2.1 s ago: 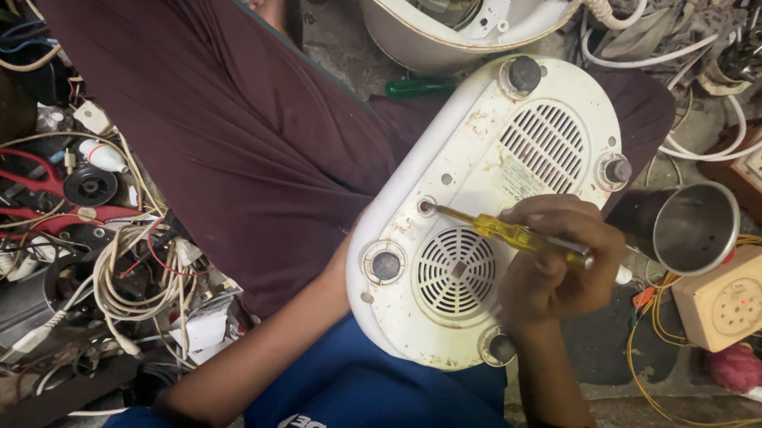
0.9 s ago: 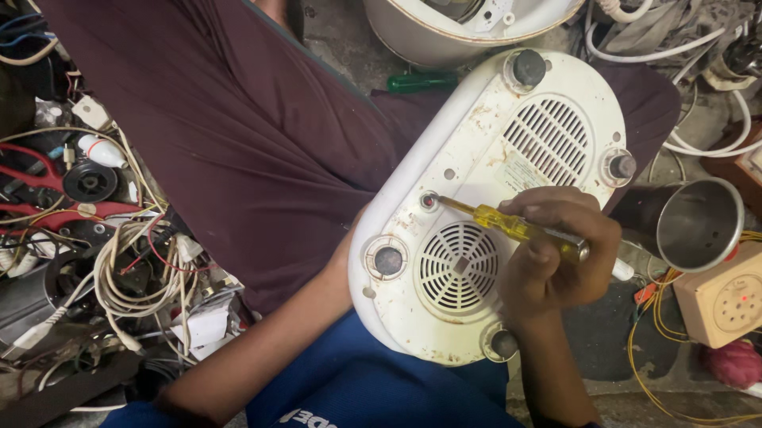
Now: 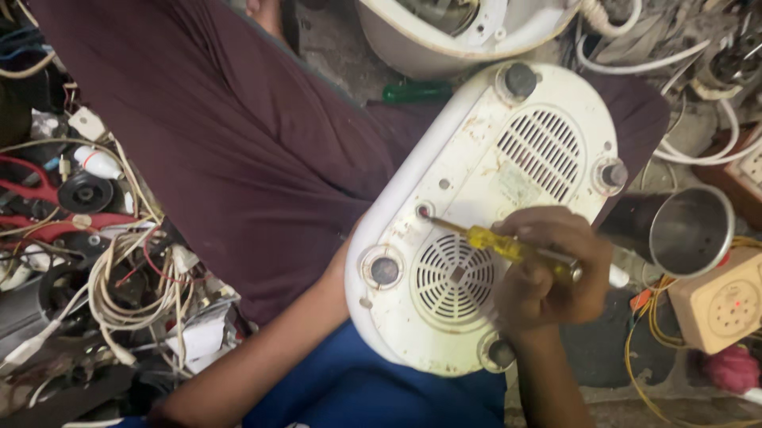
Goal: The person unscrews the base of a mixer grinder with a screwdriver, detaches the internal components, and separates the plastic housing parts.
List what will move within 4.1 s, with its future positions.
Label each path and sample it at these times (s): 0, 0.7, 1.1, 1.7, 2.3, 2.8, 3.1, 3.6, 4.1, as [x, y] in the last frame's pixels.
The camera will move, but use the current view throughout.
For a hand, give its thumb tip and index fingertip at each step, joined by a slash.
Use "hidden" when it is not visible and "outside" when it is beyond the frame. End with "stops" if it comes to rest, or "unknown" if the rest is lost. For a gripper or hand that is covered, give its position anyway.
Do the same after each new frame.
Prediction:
yellow tester screwdriver: [506, 246] [498, 246] [500, 248] [489, 246] [533, 246] [472, 251] [452, 248] [459, 238] [454, 231]
right hand: [537, 272]/[549, 228] [522, 270]/[539, 234] [523, 265]/[539, 237] [510, 256]/[522, 231] [585, 284]/[590, 241] [455, 242]/[443, 212] [444, 245]/[422, 210] [446, 235]/[426, 207] [430, 220]/[427, 203]

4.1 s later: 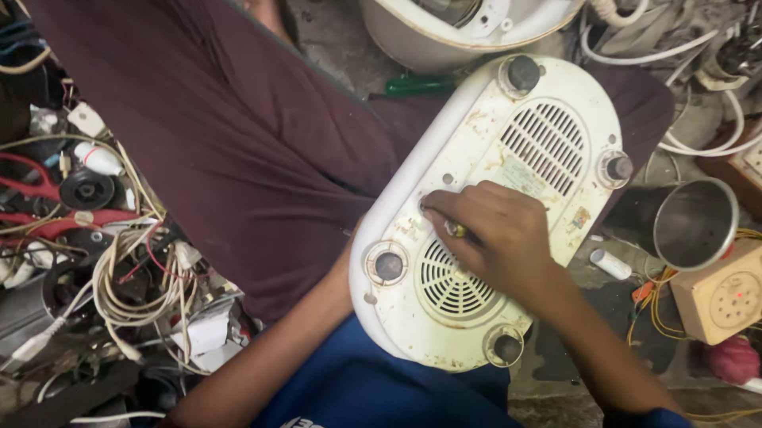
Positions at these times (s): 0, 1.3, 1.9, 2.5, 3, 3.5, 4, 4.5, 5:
white plastic mixer base cover: [485, 213] [535, 228] [519, 223] [523, 214] [502, 228] [506, 215] [501, 214] [501, 207] [494, 216]
yellow tester screwdriver: [456, 229] [586, 292] [542, 284] [534, 271] [513, 285] [509, 272] [500, 265] [538, 261] [646, 262]
left hand: [404, 224]/[416, 220] [486, 238]/[505, 241] [448, 243]/[456, 243] [451, 246]/[474, 232] [448, 256]/[465, 244] [435, 243]/[456, 232] [430, 235]/[447, 227] [429, 237]/[447, 222] [426, 237]/[440, 222]
right hand: [431, 219]/[428, 203] [538, 270]/[546, 253] [506, 271]/[512, 258] [501, 265]/[505, 244] [482, 278]/[485, 259] [479, 265]/[482, 245] [477, 261]/[469, 237] [514, 236]/[512, 221] [732, 268]/[691, 240]

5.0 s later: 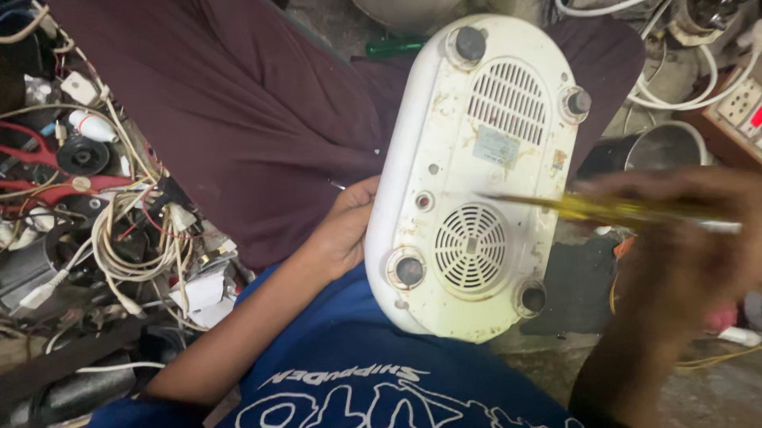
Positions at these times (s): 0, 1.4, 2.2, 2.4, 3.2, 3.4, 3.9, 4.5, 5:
yellow tester screwdriver: [607, 210] [501, 212] [494, 217] [494, 214] [487, 216] [488, 217] [495, 219] [545, 204] [584, 186]
left hand: [401, 201]/[416, 186] [386, 199]/[399, 192] [384, 196]/[400, 193] [384, 195]/[399, 191] [387, 196]/[400, 191] [387, 196]/[401, 191] [386, 194]/[400, 190] [391, 193]/[404, 188] [379, 167]/[407, 173]
right hand: [688, 210]/[654, 187] [495, 207]/[556, 192] [483, 216]/[544, 198] [484, 210]/[534, 194] [477, 220]/[501, 208] [478, 221]/[506, 207] [486, 217]/[521, 205] [572, 190]/[645, 186] [631, 158]/[638, 144]

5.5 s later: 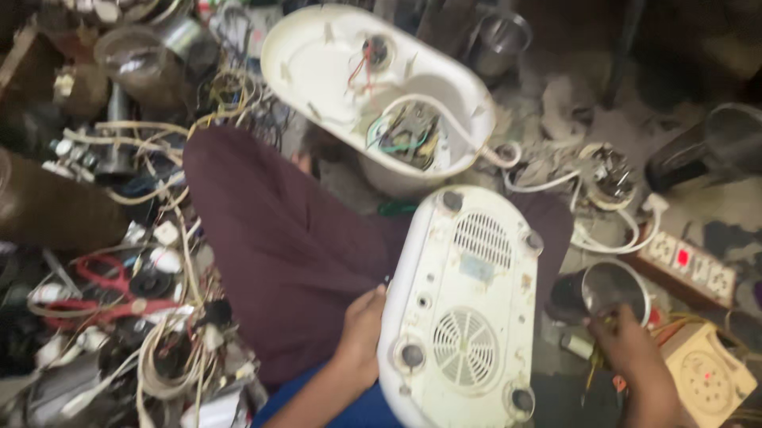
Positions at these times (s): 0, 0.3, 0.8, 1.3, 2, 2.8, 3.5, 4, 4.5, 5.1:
white plastic mixer base cover: [461, 309] [463, 308] [469, 310] [485, 313] [567, 300] [668, 305] [451, 254] [406, 277] [404, 272] [369, 242]
yellow tester screwdriver: [594, 363] [591, 362] [587, 367] [579, 378] [579, 378] [579, 378] hidden hidden hidden hidden
black overload switch with red button: hidden hidden hidden hidden hidden [633, 276] [532, 274] [460, 285] [437, 325] [436, 321]
left hand: [384, 287]/[408, 293] [382, 290]/[405, 294] [386, 292]/[406, 298] [396, 290]/[419, 290] [531, 294]/[545, 290] [628, 297]/[626, 260] [535, 292]/[530, 257] [455, 306]/[449, 288] [441, 342]/[429, 327] [400, 335]/[402, 291]
right hand: [586, 319]/[605, 310] [596, 335]/[621, 328] [509, 316]/[504, 295] [421, 400]/[454, 304] [586, 409]/[604, 293] outside/[744, 273] [677, 322]/[567, 254] [564, 331]/[508, 259] [513, 412]/[486, 294] [424, 408]/[413, 377]

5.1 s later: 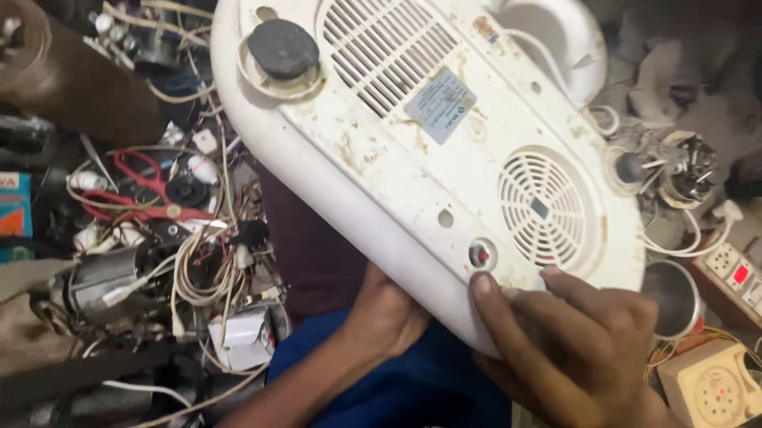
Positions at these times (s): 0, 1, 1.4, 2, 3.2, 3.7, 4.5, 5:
white plastic mixer base cover: [435, 155] [258, 138] [272, 144] [266, 138] [277, 138] [281, 136] [268, 127] [262, 120]
black overload switch with red button: [480, 254] [264, 213] hidden hidden [286, 201] [289, 204] [275, 205] [273, 203]
left hand: [441, 261]/[446, 221] [241, 218]/[228, 188] [255, 217]/[245, 192] [259, 212]/[236, 186] [264, 207]/[246, 187] [268, 206]/[257, 187] [264, 213]/[241, 185] [265, 209]/[251, 183]
right hand: [468, 327]/[474, 288] [232, 282]/[227, 226] [235, 218]/[226, 202] [242, 205]/[244, 194] [277, 200]/[251, 187] [295, 208]/[279, 192] [516, 245]/[537, 205] [512, 262]/[522, 237]

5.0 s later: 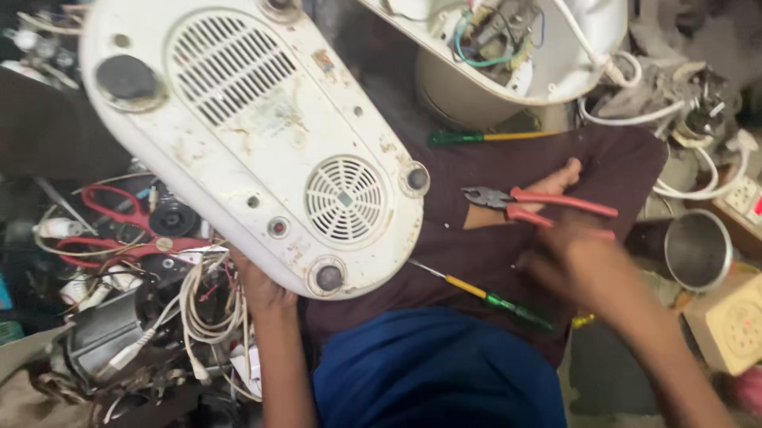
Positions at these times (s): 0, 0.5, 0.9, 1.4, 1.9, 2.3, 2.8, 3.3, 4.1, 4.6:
white plastic mixer base cover: [260, 140] [281, 148] [284, 155] [276, 158] [280, 157] [282, 154] [275, 155] [278, 147] [267, 150] [267, 150]
black overload switch with red button: [279, 227] [289, 228] [293, 227] hidden hidden hidden [289, 219] [288, 211] [281, 211] [282, 209]
right hand: [533, 270]/[541, 244] [571, 321]/[544, 282] [372, 265]/[359, 245] [298, 249]/[253, 251] [280, 244]/[262, 235] [294, 248]/[255, 238] [289, 220]/[271, 199] [292, 246]/[269, 202] [268, 288]/[274, 225] [269, 285]/[275, 232]

